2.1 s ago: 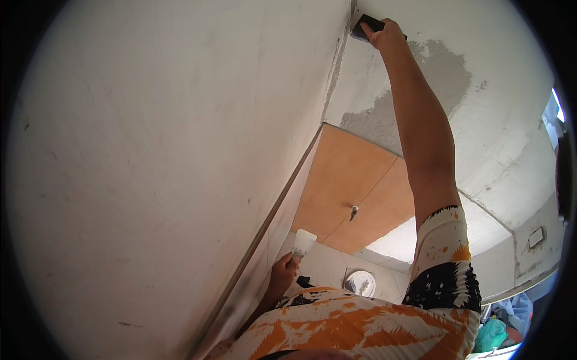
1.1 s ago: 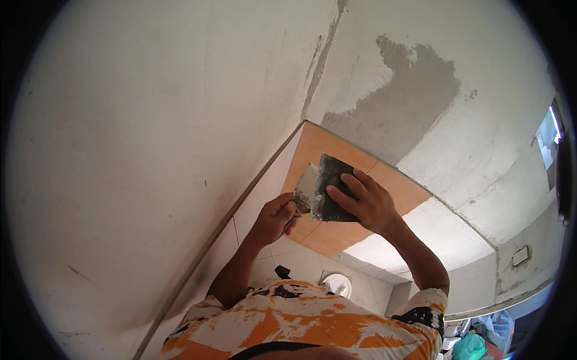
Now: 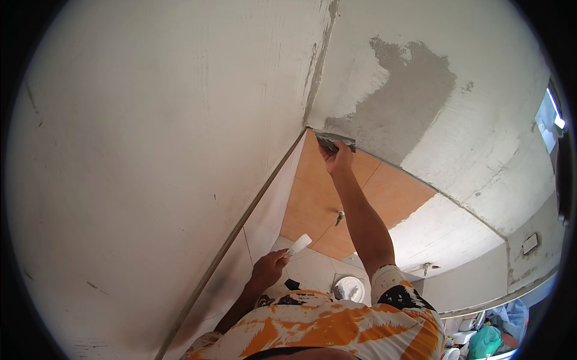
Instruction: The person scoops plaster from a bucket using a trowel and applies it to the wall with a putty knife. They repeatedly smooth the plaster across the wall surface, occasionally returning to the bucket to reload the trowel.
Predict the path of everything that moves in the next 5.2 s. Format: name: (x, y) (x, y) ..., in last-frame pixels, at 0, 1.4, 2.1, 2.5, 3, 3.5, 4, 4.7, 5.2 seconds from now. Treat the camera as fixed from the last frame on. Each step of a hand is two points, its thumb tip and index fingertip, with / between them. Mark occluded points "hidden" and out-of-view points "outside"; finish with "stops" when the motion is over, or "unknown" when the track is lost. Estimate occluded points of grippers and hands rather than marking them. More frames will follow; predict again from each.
wide black rectangular scraper: (335, 142) (354, 26) (393, 92) (386, 207) (382, 187) (368, 208) (373, 13) (373, 12) (362, 34)
metal putty knife with handle: (298, 247) (268, 252) (289, 204) (323, 165) (343, 177) (323, 172) (283, 255) (263, 264) (262, 266)
left hand: (286, 259)/(286, 250) (264, 265)/(262, 269) (276, 222)/(273, 202) (307, 183)/(304, 154) (332, 201)/(330, 174) (308, 201)/(313, 181) (279, 270)/(276, 261) (262, 278)/(259, 273) (264, 279)/(260, 275)
right hand: (338, 141)/(334, 138) (370, 19)/(365, 20) (407, 101)/(397, 81) (372, 220)/(375, 207) (387, 189)/(380, 176) (381, 206)/(366, 187) (368, 20)/(365, 8) (370, 23)/(360, 4) (355, 40)/(347, 25)

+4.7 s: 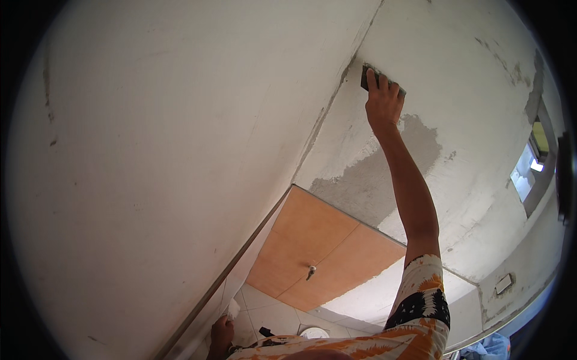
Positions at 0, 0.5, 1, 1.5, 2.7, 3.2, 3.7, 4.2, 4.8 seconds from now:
wide black rectangular scraper: (380, 82) (364, 101) (331, 166) (321, 278) outside outside outside outside outside
metal putty knife with handle: (233, 310) (232, 313) (230, 314) (295, 271) (310, 337) (319, 335) (314, 338) (312, 343) (313, 343)
left hand: (232, 324)/(229, 319) (233, 325)/(229, 321) (232, 326)/(229, 325) (284, 283)/(285, 290) (301, 341)/(308, 337) (317, 333)/(318, 334) (312, 336)/(313, 336) (306, 342)/(310, 341) (305, 342)/(312, 341)
right hand: (374, 92)/(370, 72) (355, 106)/(351, 90) (324, 170)/(321, 157) (333, 284)/(322, 279) outside outside outside stops

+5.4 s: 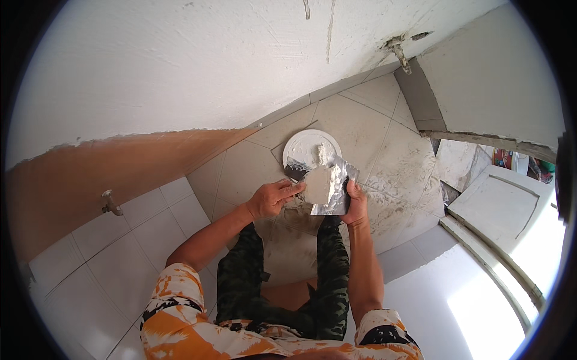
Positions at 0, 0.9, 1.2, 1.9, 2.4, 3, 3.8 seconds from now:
wide black rectangular scraper: (337, 187) hidden hidden hidden hidden hidden (26, 239)
metal putty knife with handle: (313, 186) (178, 312) (175, 320) (155, 320) (123, 330) hidden (131, 328)
left hand: (290, 198)/(303, 184) (189, 324)/(183, 314) (187, 333)/(185, 324) (168, 334)/(169, 326) (136, 341)/(135, 335) unknown

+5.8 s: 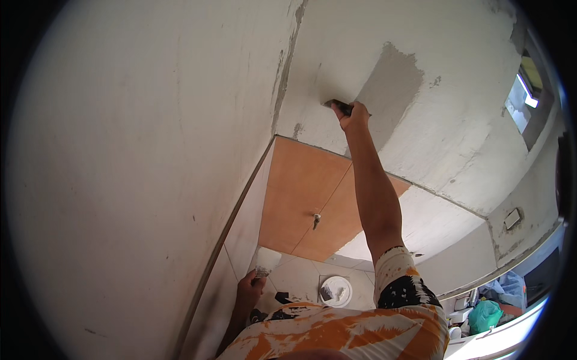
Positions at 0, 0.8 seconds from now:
wide black rectangular scraper: (343, 107) (360, 195)
metal putty knife with handle: (265, 264) (310, 184)
left hand: (264, 279)/(264, 276) (290, 199)/(295, 193)
right hand: (351, 103)/(348, 102) (359, 197)/(355, 182)

